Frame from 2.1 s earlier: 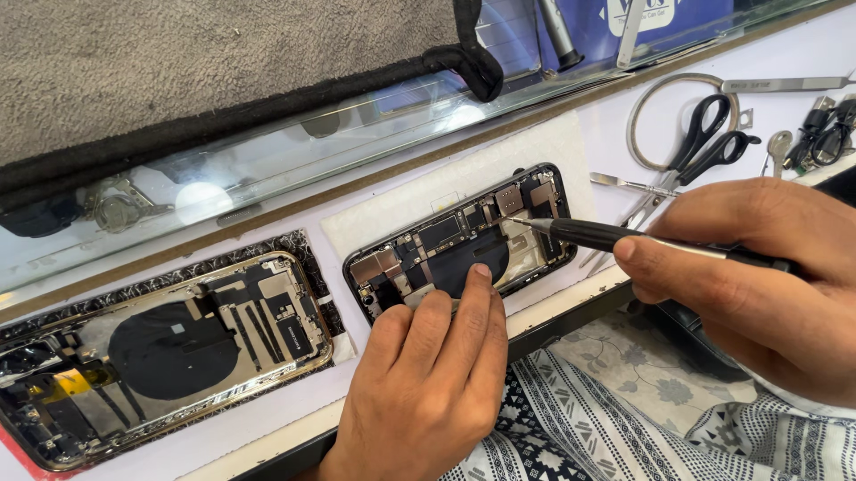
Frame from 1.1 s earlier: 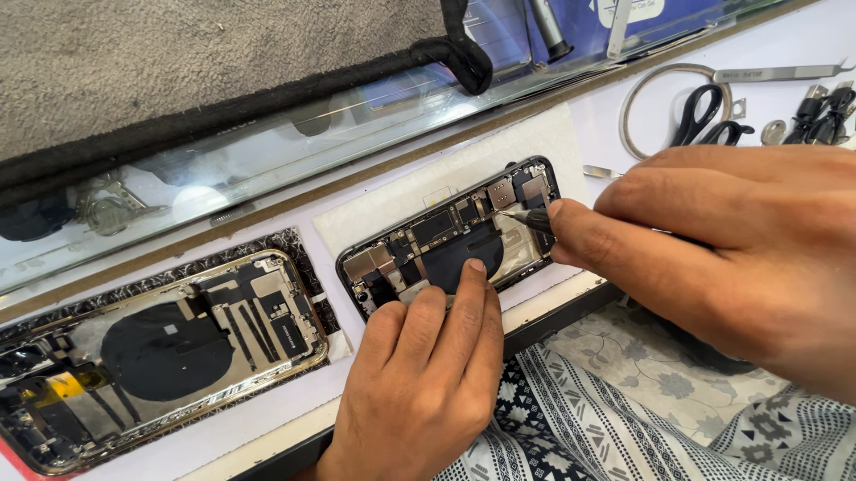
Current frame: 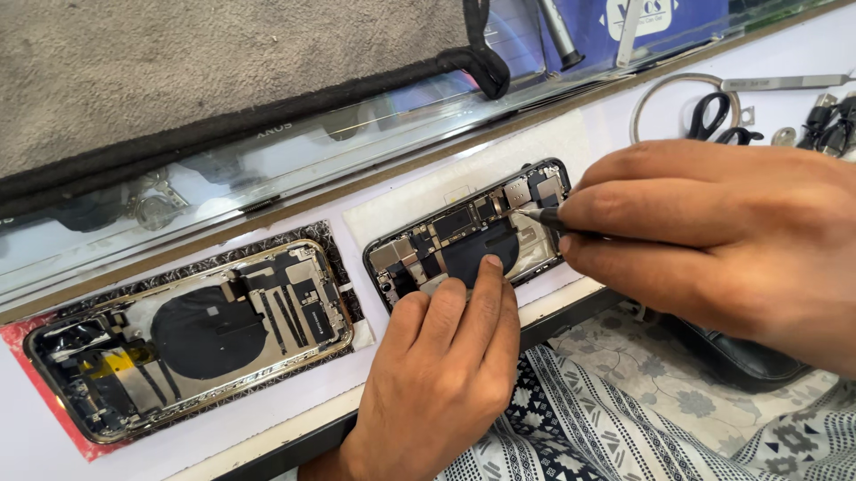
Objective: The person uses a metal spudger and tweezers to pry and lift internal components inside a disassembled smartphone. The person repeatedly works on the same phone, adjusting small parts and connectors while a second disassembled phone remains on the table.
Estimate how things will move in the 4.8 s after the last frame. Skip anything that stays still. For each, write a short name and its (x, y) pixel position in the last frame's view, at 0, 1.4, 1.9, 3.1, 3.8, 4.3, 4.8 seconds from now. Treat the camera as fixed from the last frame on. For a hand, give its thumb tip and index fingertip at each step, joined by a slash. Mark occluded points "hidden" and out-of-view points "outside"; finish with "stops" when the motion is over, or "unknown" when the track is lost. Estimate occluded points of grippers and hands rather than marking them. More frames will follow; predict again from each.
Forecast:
black and silver precision screwdriver: (562, 220) (631, 226) (606, 218) hidden outside (648, 100) (589, 322)
left hand: (497, 319)/(499, 280) (497, 318)/(501, 278) (497, 313)/(501, 276) (500, 342)/(494, 291) (247, 118)/(212, 81) (162, 159)/(208, 146) outside
right hand: (645, 287)/(581, 233) (647, 274)/(587, 221) (659, 279)/(608, 237) unknown

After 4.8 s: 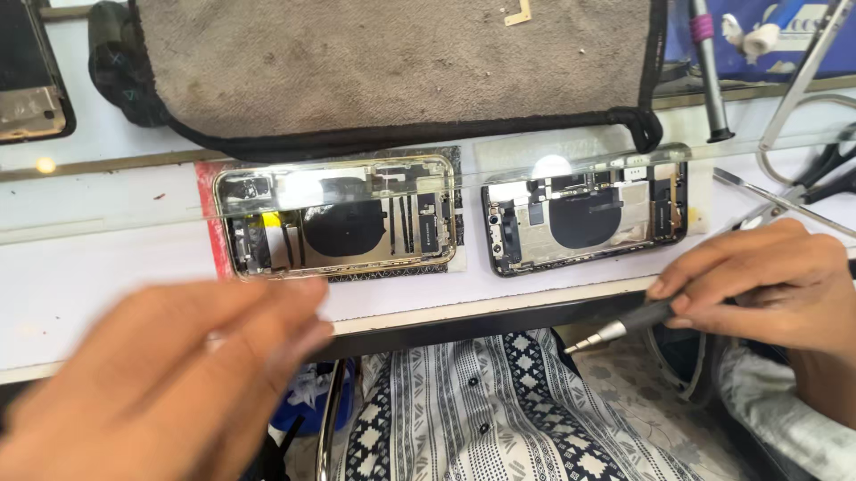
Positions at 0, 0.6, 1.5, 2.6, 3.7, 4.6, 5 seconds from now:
black and silver precision screwdriver: (655, 313) (661, 311) (656, 308) (731, 285) (779, 215) (767, 182) (759, 170)
gold-edged phone housing: (334, 218) (334, 218) (335, 213) (305, 229) stops
left hand: (324, 324)/(320, 283) (280, 320)/(278, 332) (338, 274)/(318, 261) (539, 289)/(560, 143) (549, 260)/(530, 141) (557, 261)/(532, 152) (557, 260)/(532, 148)
right hand: (690, 313)/(691, 305) (695, 311)/(700, 302) (681, 310)/(689, 295) (737, 292)/(770, 277) (808, 231)/(804, 210) (774, 202)/(734, 179) (765, 187)/(718, 164)

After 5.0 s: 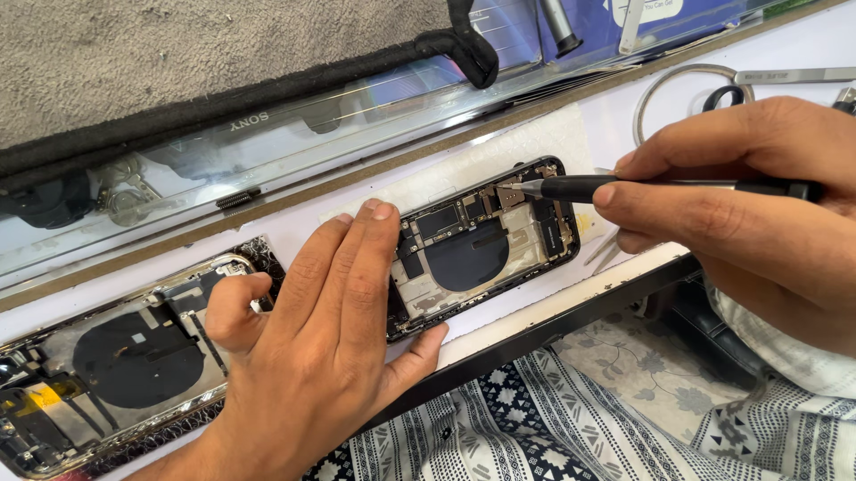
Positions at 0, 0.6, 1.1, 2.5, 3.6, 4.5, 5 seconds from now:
black and silver precision screwdriver: (655, 190) (547, 189) (581, 182) (554, 181) (624, 173) (653, 195) (608, 218)
left hand: (445, 325)/(368, 213) (441, 324)/(372, 212) (441, 323)/(368, 213) (441, 324)/(373, 214) (446, 327)/(365, 205) (451, 326)/(369, 201) (420, 285)/(385, 233)
right hand: (666, 205)/(604, 192) (593, 247)/(564, 180) (616, 244)/(545, 185) (595, 230)/(549, 174) (605, 229)/(560, 201) (646, 266)/(591, 236) (613, 288)/(582, 276)

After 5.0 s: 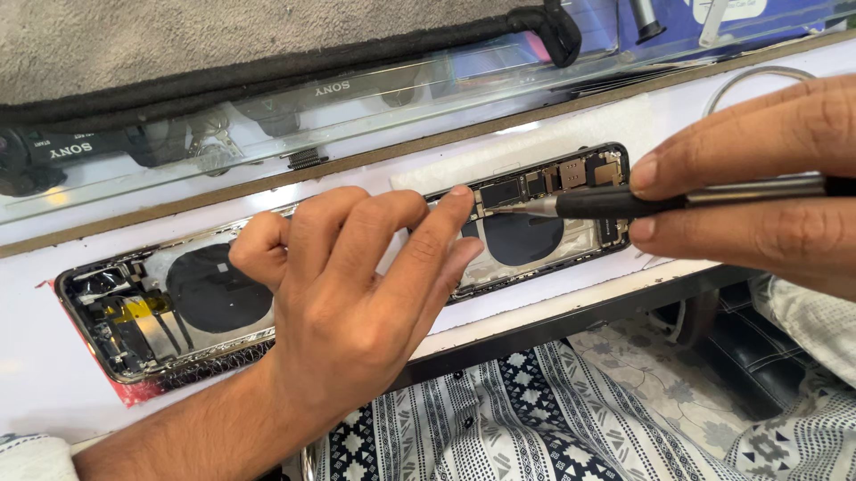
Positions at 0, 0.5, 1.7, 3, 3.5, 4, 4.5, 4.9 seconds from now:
black and silver precision screwdriver: (675, 198) (662, 227) (727, 195) (714, 187) (711, 185) (714, 186) (738, 185) (739, 182)
left hand: (481, 250)/(456, 194) (471, 240)/(465, 214) (409, 217)/(392, 192) (173, 8)/outside (157, 2)/outside outside (538, 232)/(524, 187) (526, 191)/(527, 186)
right hand: (671, 268)/(646, 251) (663, 300)/(618, 282) (736, 199)/(760, 192) (723, 192)/(746, 186) (720, 194)/(745, 190) (723, 189)/(745, 185) (745, 189)/(768, 193) (749, 186)/(766, 185)

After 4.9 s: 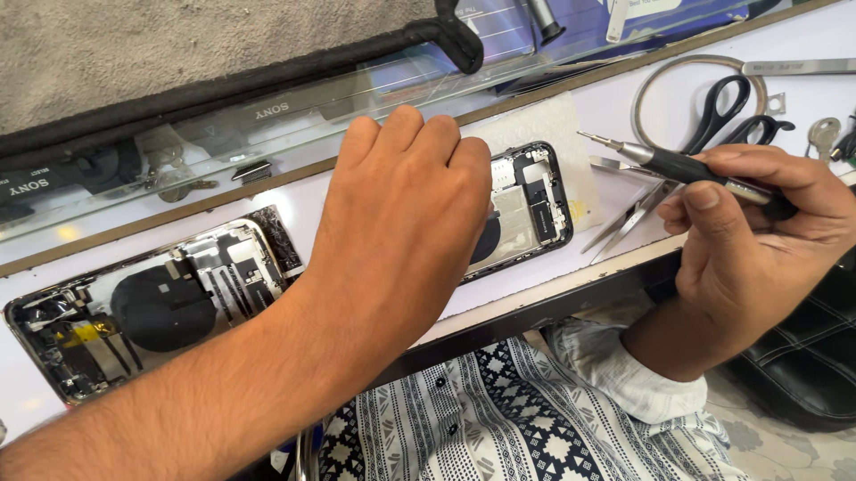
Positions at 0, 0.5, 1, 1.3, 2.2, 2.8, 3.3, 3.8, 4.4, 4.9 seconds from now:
black and silver precision screwdriver: (689, 171) (684, 176) (677, 179) (675, 180) (612, 223) (600, 219) (610, 221) stops
left hand: (458, 196)/(457, 190) (462, 206)/(453, 200) (473, 190)/(457, 187) (476, 195)/(458, 189) (462, 225)/(447, 169) (477, 217)/(447, 182) (441, 187)/(436, 199) (446, 190)/(430, 211) (449, 197)/(408, 191) (454, 203)/(411, 194)
right hand: (697, 175)/(717, 172) (690, 178)/(715, 173) (682, 183)/(704, 176) (684, 182)/(706, 178) (610, 235)/(633, 210) (599, 225)/(624, 205) (606, 227)/(632, 207) (613, 223)/(638, 200) (606, 223)/(630, 202) (602, 217)/(621, 199)

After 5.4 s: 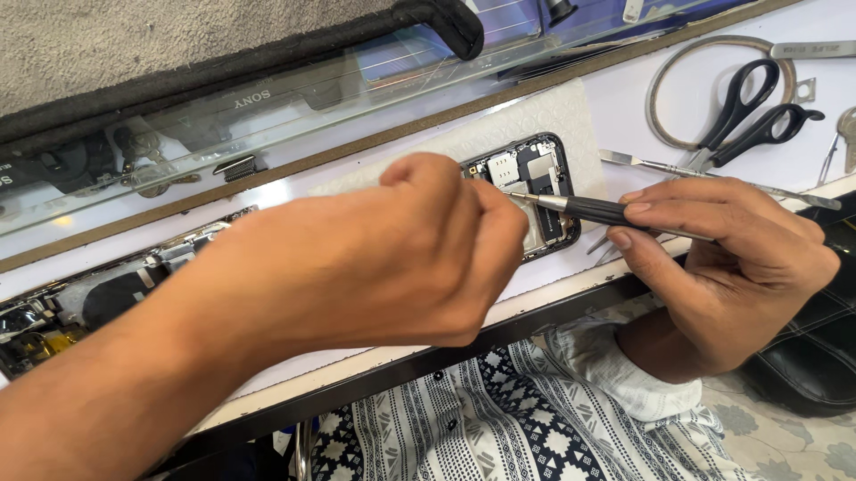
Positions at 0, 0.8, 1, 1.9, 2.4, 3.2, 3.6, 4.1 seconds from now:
black and silver precision screwdriver: (629, 216) (643, 217) (647, 213) (646, 211) (647, 212) (626, 218) (578, 313) (455, 410)
small metal connector cover plate: (315, 146) outside outside stops
left hand: (439, 195)/(399, 180) (56, 71)/(58, 114) (46, 47)/(46, 85) (63, 32)/(55, 58) (89, 31)/(73, 45) (444, 275)/(415, 223) (509, 356)/(536, 287) (466, 440)/(405, 375)
right hand: (620, 219)/(644, 196) (623, 224)/(653, 196) (622, 218)/(653, 203) (626, 218)/(656, 194) (620, 221)/(651, 200) (622, 230)/(657, 207) (568, 315)/(602, 287) (615, 438)/(573, 265)

